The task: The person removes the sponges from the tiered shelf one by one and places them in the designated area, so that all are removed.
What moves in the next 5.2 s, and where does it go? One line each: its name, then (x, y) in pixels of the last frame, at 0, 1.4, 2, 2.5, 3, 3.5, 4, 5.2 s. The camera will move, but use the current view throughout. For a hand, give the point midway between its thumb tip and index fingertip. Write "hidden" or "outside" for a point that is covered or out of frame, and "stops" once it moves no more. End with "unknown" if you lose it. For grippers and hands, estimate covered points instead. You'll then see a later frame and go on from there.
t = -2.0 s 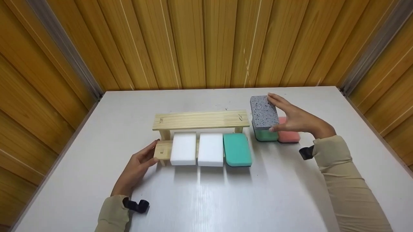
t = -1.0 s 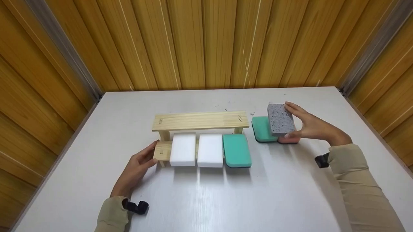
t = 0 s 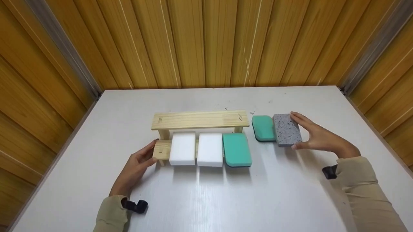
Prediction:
gray speckled sponge: (287, 130) (279, 154) (277, 158) stops
right hand: (295, 133) (286, 158) (285, 160) unknown

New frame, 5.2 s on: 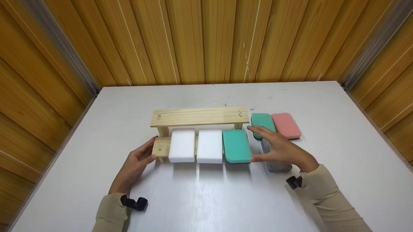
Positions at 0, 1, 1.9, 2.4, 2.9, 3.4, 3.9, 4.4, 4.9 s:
green scouring sponge: (237, 146) (237, 146) (237, 146) (237, 147) (242, 147) (250, 147) (261, 146) (270, 146) (282, 146)
right hand: (252, 145) (248, 148) (246, 149) (246, 150) (251, 149) (260, 148) (270, 148) (281, 148) (293, 148)

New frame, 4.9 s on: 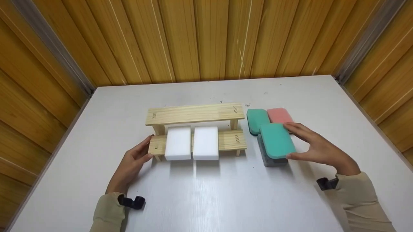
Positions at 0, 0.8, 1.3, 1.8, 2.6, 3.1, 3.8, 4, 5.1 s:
green scouring sponge: (277, 141) (290, 142) (296, 142) (300, 144) (298, 146) (296, 148) stops
right hand: (288, 142) (301, 143) (308, 143) (311, 146) (307, 148) (306, 149) (306, 150) (306, 149) (297, 134)

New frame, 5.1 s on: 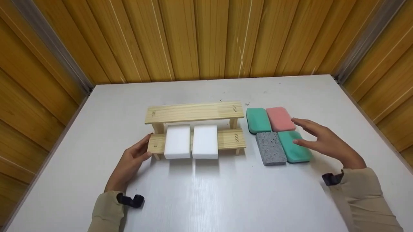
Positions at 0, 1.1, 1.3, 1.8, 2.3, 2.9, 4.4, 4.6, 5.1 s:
right hand: (296, 133) (263, 128) (257, 130) (239, 135) (224, 141) (215, 144) (217, 146) (219, 146) (223, 148)

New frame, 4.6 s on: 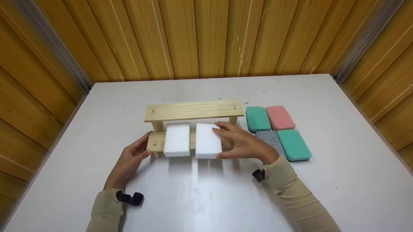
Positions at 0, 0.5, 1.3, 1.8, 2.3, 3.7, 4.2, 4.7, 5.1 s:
white foam sponge: (208, 140) (212, 141) (227, 145) (235, 150) (244, 154) (269, 163) (277, 169) (279, 173) (281, 176)
right hand: (218, 144) (223, 146) (237, 150) (247, 155) (256, 159) (281, 166) (288, 171) (291, 176) (293, 179)

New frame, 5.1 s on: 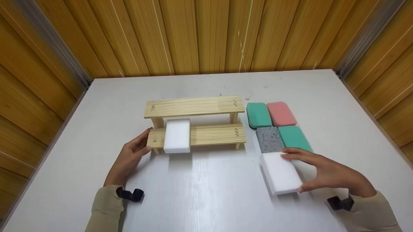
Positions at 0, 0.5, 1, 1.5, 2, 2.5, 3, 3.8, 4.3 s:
right hand: (294, 175) (294, 175) (295, 176) (295, 177) (295, 178) (294, 178) (290, 166) (269, 143) (249, 136)

